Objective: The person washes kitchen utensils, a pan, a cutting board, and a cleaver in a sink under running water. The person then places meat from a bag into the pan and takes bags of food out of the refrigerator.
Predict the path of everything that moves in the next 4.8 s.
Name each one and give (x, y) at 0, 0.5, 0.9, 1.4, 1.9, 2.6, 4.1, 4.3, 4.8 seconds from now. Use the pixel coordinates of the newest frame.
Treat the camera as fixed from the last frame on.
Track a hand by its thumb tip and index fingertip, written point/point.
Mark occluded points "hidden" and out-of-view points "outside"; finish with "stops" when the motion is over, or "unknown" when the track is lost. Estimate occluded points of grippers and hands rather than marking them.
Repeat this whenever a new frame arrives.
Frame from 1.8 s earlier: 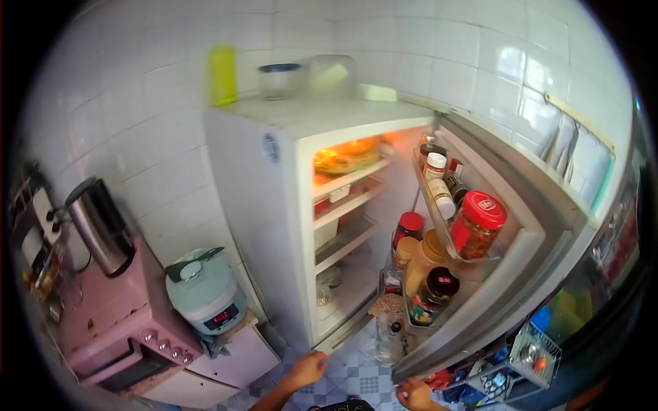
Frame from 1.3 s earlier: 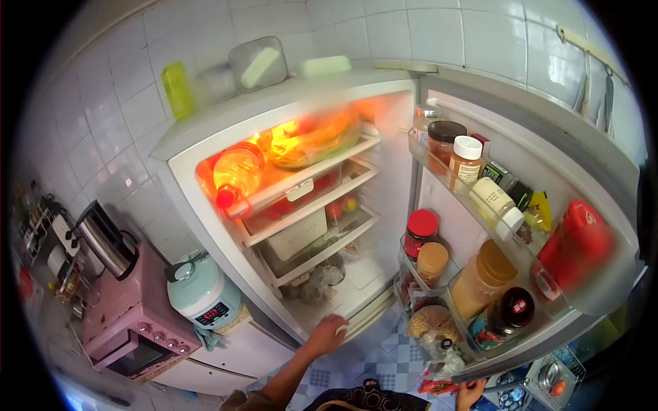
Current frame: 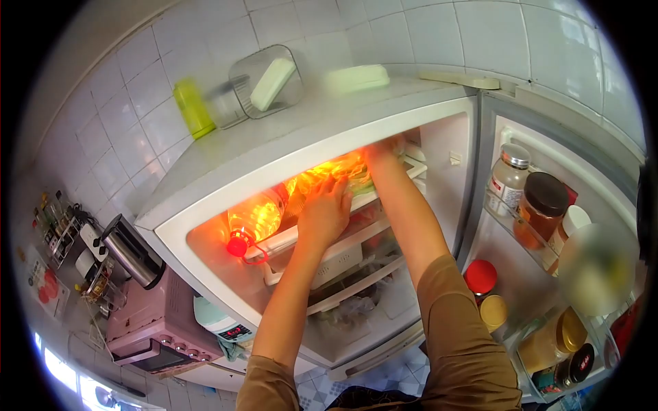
clear plastic bag of red meat: hidden hidden hidden hidden hidden hidden (339, 318) (346, 341) (357, 387)
left hand: (349, 195)/(343, 180) (346, 190)/(330, 161) (344, 195)/(327, 183) (347, 197)/(338, 191) (348, 195)/(337, 188) (349, 191)/(334, 179) (318, 300)/(335, 291) (330, 326)/(353, 321) (345, 376)/(358, 374)
right hand: (348, 116)/(351, 107) (348, 165)/(348, 156) (354, 159)/(349, 154) (335, 112)/(337, 109) (347, 106)/(349, 106) (368, 112)/(365, 117) (322, 227)/(326, 224) (392, 262)/(403, 248) (512, 391)/(520, 386)

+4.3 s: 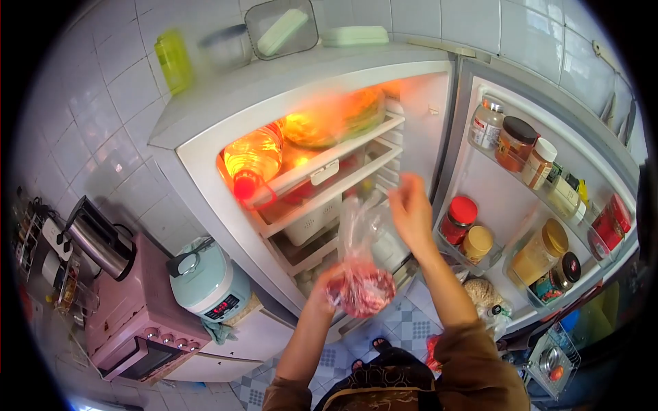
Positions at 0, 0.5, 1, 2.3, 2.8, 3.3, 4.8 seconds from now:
grey refrigerator door: (529, 206) (529, 206) (531, 213) outside hidden hidden hidden
clear plastic bag of red meat: (360, 279) (397, 344) (479, 367) hidden hidden hidden hidden
left hand: (343, 266)/(361, 260) (354, 325)/(365, 320) (400, 352)/(403, 345) unknown
right hand: (394, 194)/(402, 181) (512, 309)/(517, 303) (564, 312)/(568, 301) outside unknown

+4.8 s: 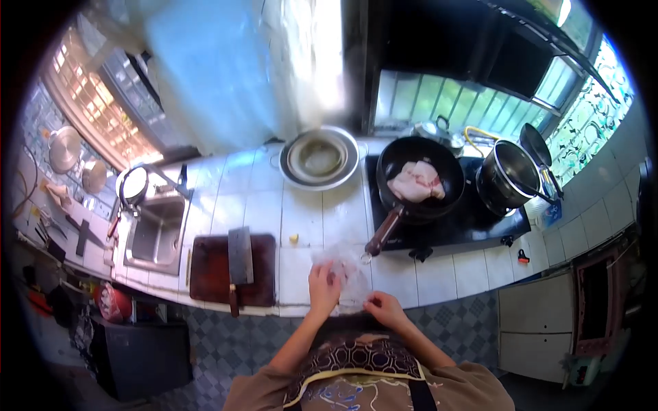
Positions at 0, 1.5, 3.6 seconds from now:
clear plastic bag of red meat: (342, 279) hidden outside
left hand: (336, 278)/(331, 264) (459, 401)/(459, 398) outside
right hand: (365, 305)/(368, 303) outside outside

